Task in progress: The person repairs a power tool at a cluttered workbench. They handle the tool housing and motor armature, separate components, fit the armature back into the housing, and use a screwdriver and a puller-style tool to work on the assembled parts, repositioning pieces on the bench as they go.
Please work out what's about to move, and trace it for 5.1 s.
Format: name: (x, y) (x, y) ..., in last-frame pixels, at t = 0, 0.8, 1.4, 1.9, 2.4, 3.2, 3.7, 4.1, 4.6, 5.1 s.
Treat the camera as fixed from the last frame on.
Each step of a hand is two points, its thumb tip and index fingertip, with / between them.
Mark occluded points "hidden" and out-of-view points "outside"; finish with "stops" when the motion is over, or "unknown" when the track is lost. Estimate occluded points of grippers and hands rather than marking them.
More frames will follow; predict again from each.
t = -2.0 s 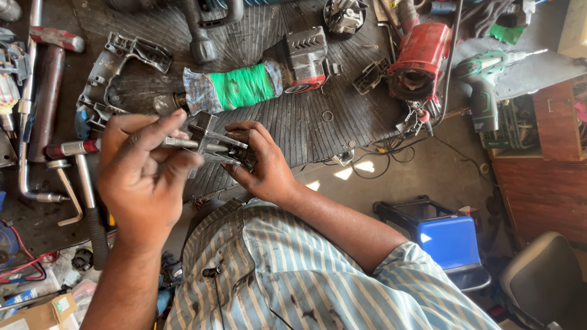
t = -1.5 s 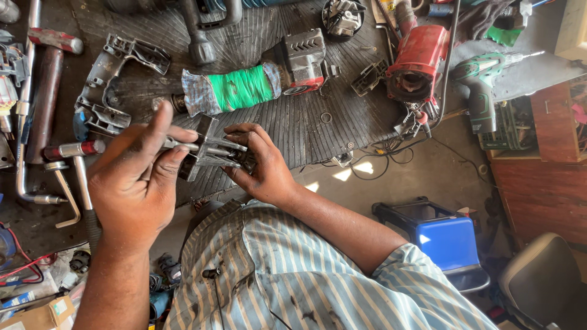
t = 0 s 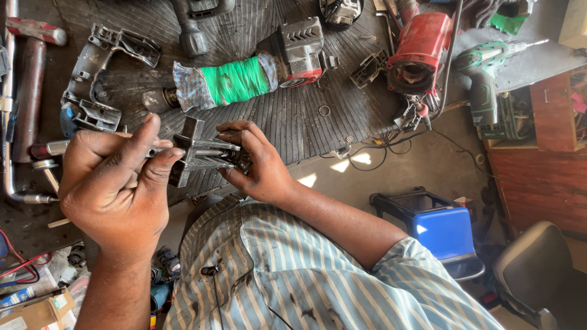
metal bearing puller with attached armature: (200, 153) (199, 153) (200, 153) (180, 184) outside (52, 312) outside outside outside outside
steel vise handle rod: hidden hidden hidden hidden (20, 297) (20, 297) (11, 310) (8, 310) (10, 323) outside
left hand: (183, 149)/(155, 127) (180, 149)/(156, 121) (162, 158)/(144, 118) (13, 255)/outside outside outside outside outside/(5, 309) outside outside
right hand: (225, 171)/(222, 137) (226, 171)/(222, 138) (223, 169)/(222, 135) (215, 185)/(198, 154) outside/(29, 324) outside/(49, 304) outside outside outside outside

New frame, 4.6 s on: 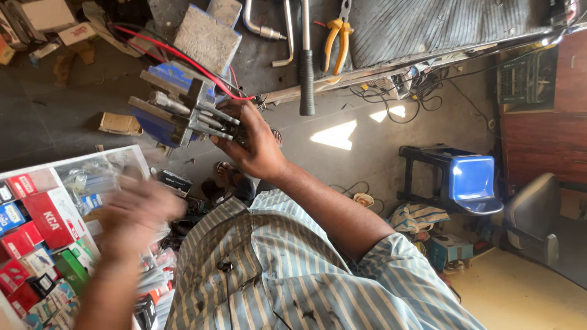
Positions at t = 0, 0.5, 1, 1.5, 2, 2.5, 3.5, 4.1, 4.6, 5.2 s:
metal bearing puller with attached armature: (202, 116) (196, 121) (193, 116) (182, 109) (177, 113) (175, 116) (188, 110) (189, 108) (182, 105) (182, 101)
steel vise handle rod: (201, 163) (206, 174) (186, 171) (161, 168) (177, 162) (191, 156) (117, 136) (125, 137) (160, 140) hidden
left hand: (172, 192)/(168, 172) (233, 185)/(236, 177) (188, 147)/(191, 128) (169, 200)/(178, 158) (206, 165)/(208, 162) (236, 167)/(237, 154) (10, 89)/(33, 126) outside/(35, 129) (62, 94)/(93, 105) (167, 131)/(181, 135)
right hand: (215, 139)/(221, 112) (212, 142)/(217, 115) (209, 139)/(216, 116) (202, 136)/(213, 110) (204, 140)/(213, 113) (205, 142)/(211, 113) (208, 135)/(217, 108) (212, 147)/(232, 105) (225, 140)/(222, 114) (227, 139)/(219, 114)

